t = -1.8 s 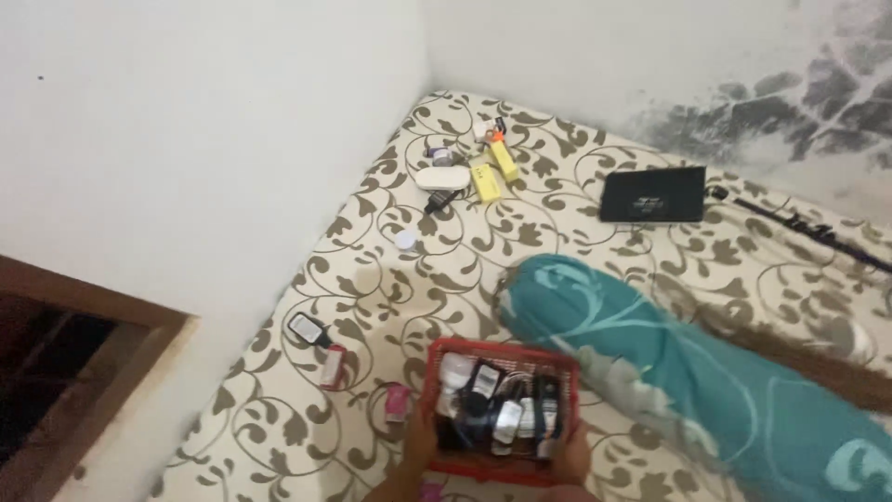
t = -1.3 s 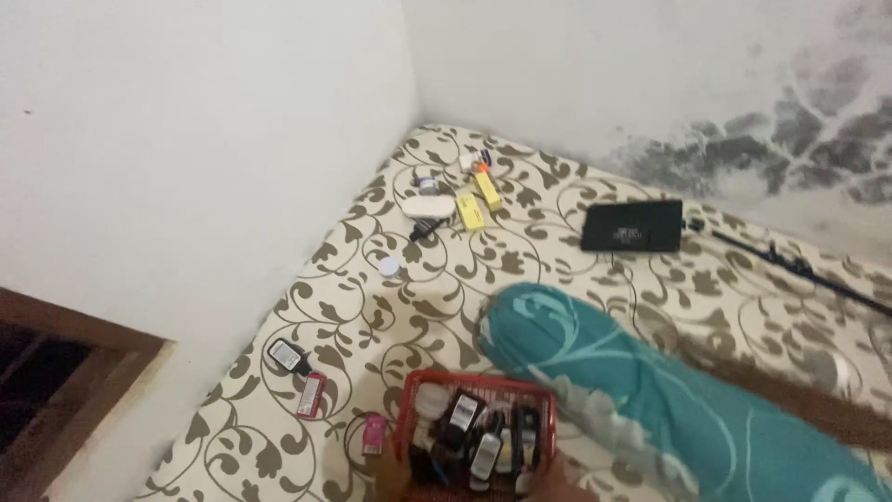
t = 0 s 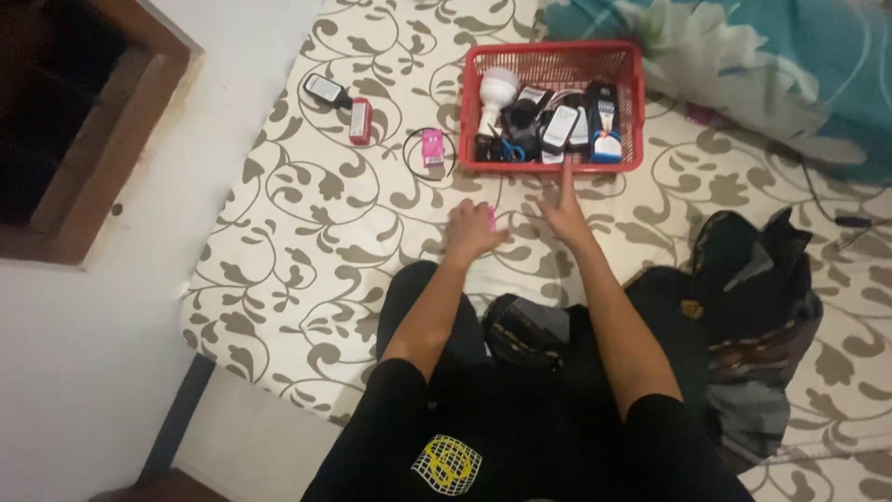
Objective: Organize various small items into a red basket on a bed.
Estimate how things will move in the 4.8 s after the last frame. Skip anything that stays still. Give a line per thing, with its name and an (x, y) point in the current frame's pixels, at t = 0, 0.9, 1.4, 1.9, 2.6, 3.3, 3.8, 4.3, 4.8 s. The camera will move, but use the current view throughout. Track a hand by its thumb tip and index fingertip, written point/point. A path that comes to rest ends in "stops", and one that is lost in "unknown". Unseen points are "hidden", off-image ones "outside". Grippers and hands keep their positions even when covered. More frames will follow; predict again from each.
pink sachet: (489, 218) (536, 181) (586, 146) (581, 157) (535, 128) (542, 135) (566, 88) (531, 110) (508, 130)
pink sachet: (700, 113) (700, 113) (700, 113) (673, 106) (565, 121) (554, 130) (578, 111) (553, 136) (520, 143)
pink sachet: (432, 148) (432, 148) (432, 148) (432, 148) (432, 148) (437, 144) (454, 94) (534, 128) (522, 138)
left hand: (504, 229)/(483, 201) (530, 182)/(530, 177) (580, 143)/(576, 140) (588, 143)/(585, 140) (535, 128)/(540, 127) (452, 160)/(424, 142) (467, 112)/(464, 109) (532, 145)/(538, 142) (490, 136)/(493, 132)
right hand: (537, 196)/(567, 156) (553, 191)/(546, 192) (664, 138)/(660, 139) (670, 128)/(681, 131) (582, 141)/(580, 142) (569, 148)/(572, 137) (584, 127)/(584, 126) (571, 150)/(572, 147) (536, 152)/(540, 147)

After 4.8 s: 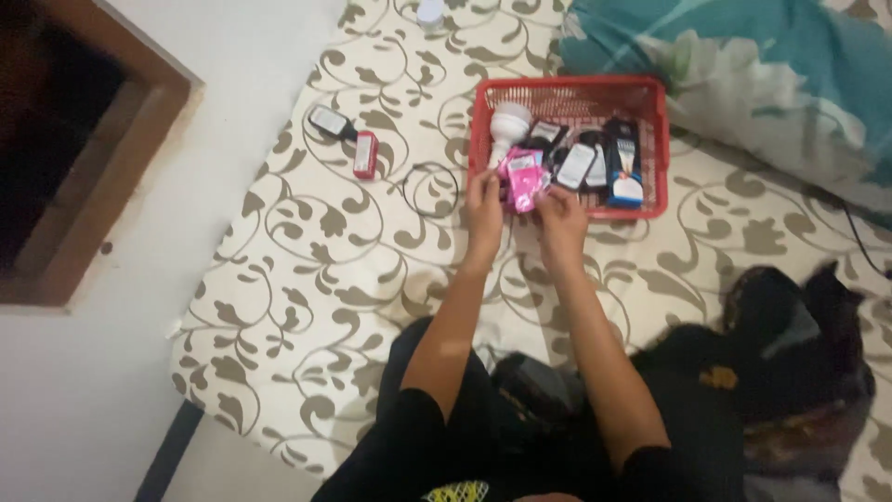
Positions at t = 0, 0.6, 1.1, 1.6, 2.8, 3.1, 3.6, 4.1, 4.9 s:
pink sachet: (513, 166) (502, 182) (525, 178) (525, 178) (525, 178) (525, 178) (525, 178) (525, 178) hidden
pink sachet: (524, 183) (493, 187) (518, 185) stops
pink sachet: (527, 176) (499, 186) (523, 183) (523, 183) (523, 183) (523, 183) (523, 183) (523, 183) hidden
thin black cord loop: (431, 190) (431, 190) (431, 190) (438, 208) (543, 185) (567, 157) stops
red Glad2Glow box: (365, 155) (365, 155) (365, 155) (365, 155) (365, 155) (365, 155) (365, 155) (391, 150) (554, 221)
left hand: (492, 176)/(496, 170) (462, 178)/(467, 171) (456, 198)/(451, 186) (456, 222)/(457, 217) (523, 218)/(525, 207) (521, 196)/(520, 183) (500, 183)/(498, 175) (408, 156)/(374, 148) (530, 213)/(536, 190)
right hand: (540, 192)/(545, 186) (537, 196)/(541, 173) (542, 191)/(537, 178) (537, 198)/(530, 188) (604, 208)/(576, 207) (655, 179)/(629, 174) (587, 195)/(588, 182) (582, 206)/(574, 196) (590, 204)/(586, 182)

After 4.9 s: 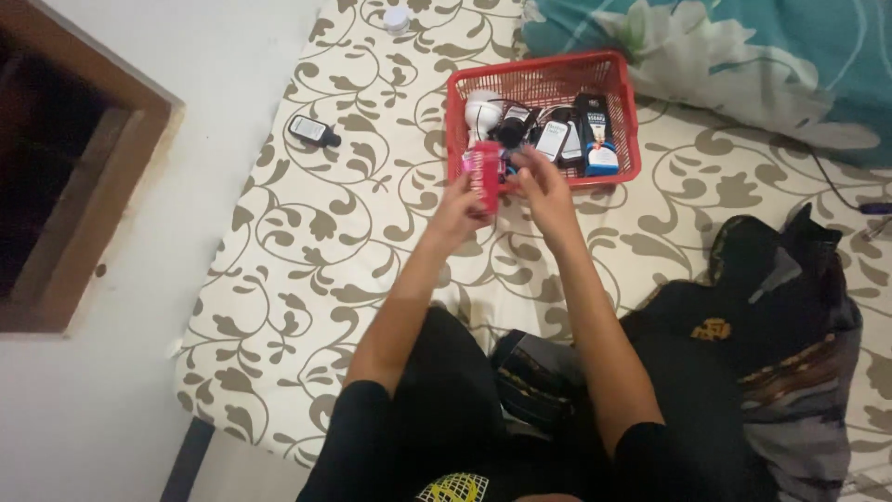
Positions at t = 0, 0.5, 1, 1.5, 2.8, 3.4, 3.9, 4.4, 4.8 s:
red Glad2Glow box: (484, 177) (513, 196) (536, 206) (504, 217) (534, 177) (528, 178) (538, 185) (548, 192) (569, 168)
dark patterned cloth: (787, 335) (787, 335) (787, 335) (787, 335) (684, 312) (682, 304) (692, 305) (709, 330) (707, 314)
left hand: (481, 193)/(485, 174) (527, 214)/(514, 181) (527, 221)/(547, 182) (482, 196)/(515, 201) (530, 192)/(540, 185) (515, 178)/(543, 184) (515, 185)/(524, 174) (549, 179)/(543, 167) (564, 192)/(552, 152)
right hand: (523, 173)/(520, 157) (547, 186)/(537, 170) (552, 211)/(547, 196) (527, 214)/(520, 204) (534, 204)/(527, 177) (539, 170)/(556, 133) (527, 180)/(526, 147) (577, 178)/(561, 177) (582, 155)/(574, 150)

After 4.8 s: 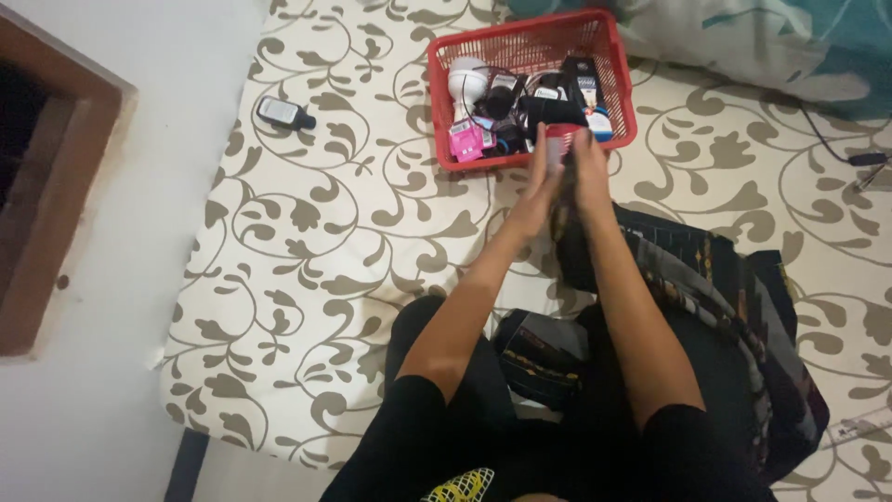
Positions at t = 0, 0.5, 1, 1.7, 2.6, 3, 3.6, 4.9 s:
red Glad2Glow box: (560, 148) (526, 141) (508, 155) (516, 156) (480, 154) (481, 153) (505, 172) (486, 169)
left hand: (557, 177)/(542, 130) (546, 188)/(527, 150) (497, 169)/(521, 158) (507, 162)/(508, 144) (470, 146)/(484, 132) (493, 157)/(494, 140) (483, 151)/(502, 144) (468, 145)/(474, 126)
right hand: (575, 133)/(565, 126) (541, 128)/(541, 116) (529, 139)/(515, 123) (543, 129)/(534, 115) (505, 152)/(503, 124) (507, 152)/(510, 120) (532, 140)/(536, 110) (512, 158)/(500, 142)

